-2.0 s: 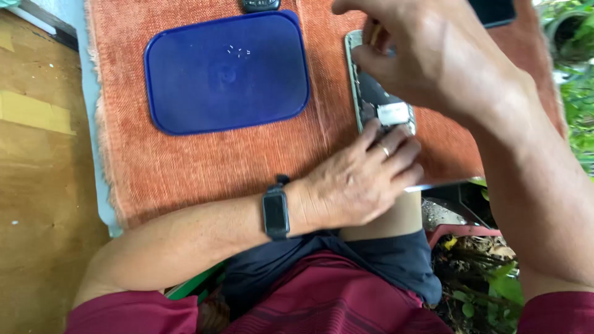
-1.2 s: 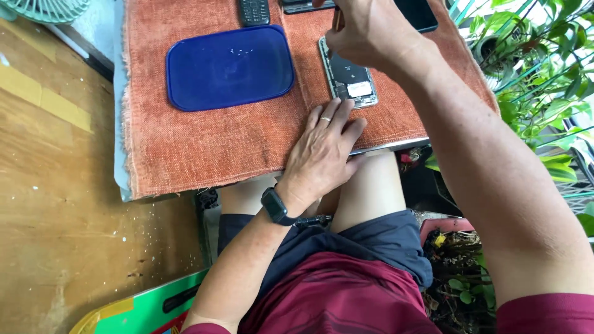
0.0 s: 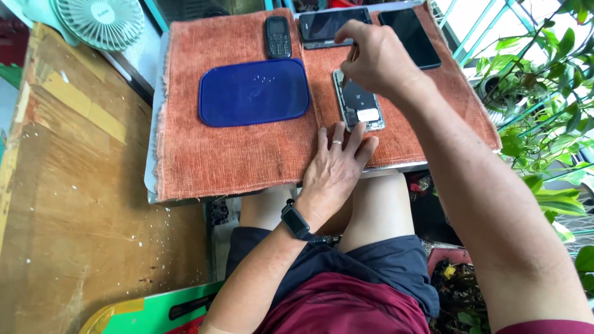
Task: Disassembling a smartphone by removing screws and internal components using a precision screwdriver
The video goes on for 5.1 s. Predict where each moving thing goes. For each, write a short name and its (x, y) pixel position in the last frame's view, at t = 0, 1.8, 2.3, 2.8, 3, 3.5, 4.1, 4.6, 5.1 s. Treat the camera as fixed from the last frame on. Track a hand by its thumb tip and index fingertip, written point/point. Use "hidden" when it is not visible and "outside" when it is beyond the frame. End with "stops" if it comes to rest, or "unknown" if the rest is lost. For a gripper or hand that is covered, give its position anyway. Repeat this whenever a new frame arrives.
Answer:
gold precision screwdriver: (351, 59) (345, 56) (343, 56) (350, 55) (354, 55) (348, 59) (339, 69) (348, 64) (350, 61)
left hand: (354, 159)/(372, 138) (356, 161)/(372, 140) (355, 163)/(372, 142) (353, 195)/(371, 142) (369, 180)/(362, 139) (368, 156)/(361, 134) (370, 162)/(361, 136) (368, 160)/(361, 138) (370, 157)/(362, 135)
right hand: (351, 57)/(340, 40) (351, 54)/(360, 55) (341, 60)/(352, 57) unknown

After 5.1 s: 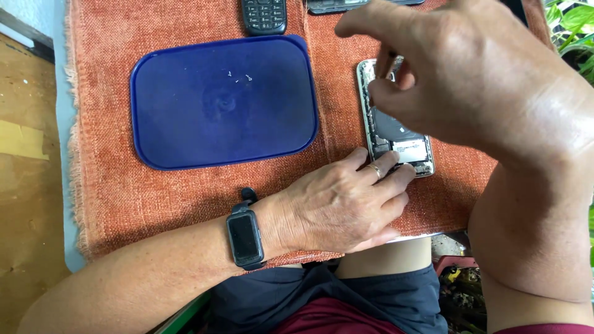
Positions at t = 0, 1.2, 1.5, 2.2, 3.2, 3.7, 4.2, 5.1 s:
gold precision screwdriver: (389, 67) (398, 78) (399, 70) hidden hidden (393, 80) (395, 65) (400, 67)
left hand: (402, 232)/(392, 193) (407, 219)/(398, 193) (406, 218)/(397, 192) (405, 218)/(396, 191) (407, 222)/(397, 192) (403, 216)/(394, 193) (398, 209)/(394, 190) (406, 220)/(397, 191)
right hand: (395, 60)/(352, 29) (399, 73)/(377, 76) (394, 64)/(368, 28) (372, 66)/(342, 41) (377, 70)/(363, 35) (391, 73)/(346, 42) (388, 59)/(358, 32) (394, 69)/(364, 35)

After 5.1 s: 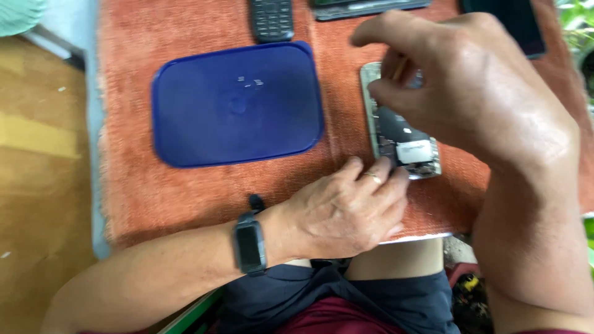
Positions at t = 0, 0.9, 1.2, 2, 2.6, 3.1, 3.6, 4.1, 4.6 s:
left hand: (407, 220)/(399, 192) (398, 211)/(397, 194) (398, 211)/(396, 193) (401, 213)/(396, 192) (403, 213)/(396, 193) (410, 191)/(367, 204) (288, 66)/(288, 75) (292, 78)/(289, 90) (314, 96)/(306, 106)
right hand: (395, 73)/(364, 41) (395, 82)/(356, 51) (399, 72)/(369, 37) (385, 72)/(364, 37) (390, 79)/(358, 46) (402, 70)/(362, 38) (402, 78)/(366, 47) (401, 73)/(366, 51) (389, 75)/(374, 37)

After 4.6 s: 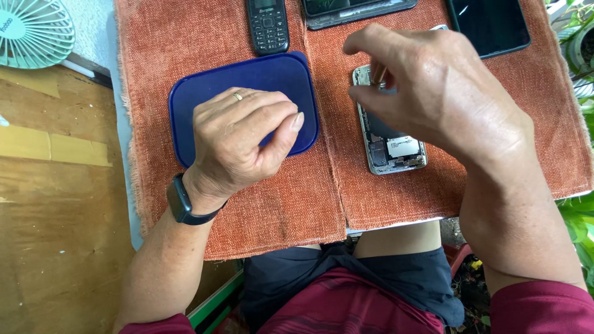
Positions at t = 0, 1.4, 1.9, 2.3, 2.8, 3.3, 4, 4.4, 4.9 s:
gold precision screwdriver: (381, 76) (360, 66) (304, 63) (298, 64) (347, 23) (521, 85) (546, 112) (557, 97) (450, 113)
left hand: (297, 109)/(293, 116) (303, 120)/(293, 79) (275, 105)/(266, 74) (266, 86)/(260, 92) (254, 83)/(252, 78) (230, 52)/(230, 66) (415, 167)/(389, 176) (391, 170)/(363, 174) (404, 199)/(377, 193)
right hand: (367, 81)/(351, 49) (371, 74)/(340, 36) (308, 70)/(293, 31) (302, 71)/(288, 28) (343, 25)/(348, 17) (544, 64)/(576, 40) (578, 102)/(589, 81) (593, 95)/(593, 77) (447, 86)/(474, 72)

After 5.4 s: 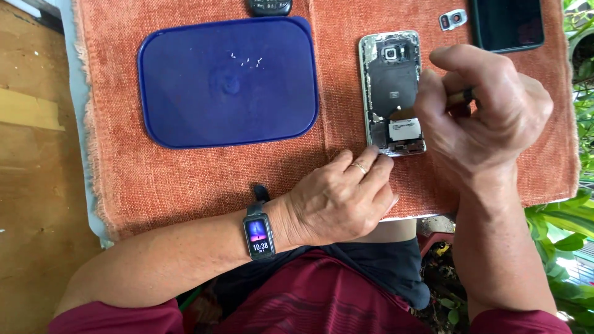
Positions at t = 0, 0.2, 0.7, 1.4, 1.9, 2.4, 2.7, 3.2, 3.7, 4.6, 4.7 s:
gold precision screwdriver: (436, 105) (422, 109) (417, 108) (402, 100) (391, 104) (396, 100) (396, 103) (398, 96) (398, 98) (397, 101) (392, 107)
left hand: (393, 190)/(377, 188) (392, 189)/(378, 187) (389, 188)/(376, 191) (394, 190)/(375, 193) (386, 187)/(375, 192) (391, 187)/(367, 198) (388, 186)/(368, 198) (389, 188)/(370, 198) (393, 196)/(374, 198) stops
right hand: (437, 69)/(439, 60) (425, 73)/(424, 71) (416, 71)/(421, 68) (380, 83)/(375, 70) (382, 97)/(370, 90) (375, 95)/(371, 83) (383, 103)/(367, 88) (372, 92)/(362, 76) (376, 105)/(351, 82) (375, 97)/(369, 75) (383, 105)/(359, 86)

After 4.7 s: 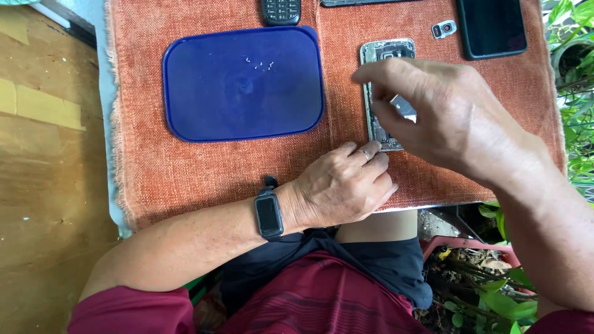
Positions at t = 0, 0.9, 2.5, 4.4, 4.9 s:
right hand: (382, 96)/(361, 78) (371, 82)/(373, 64) (387, 93)/(371, 88) (400, 88)/(383, 63) (389, 96)/(357, 75)

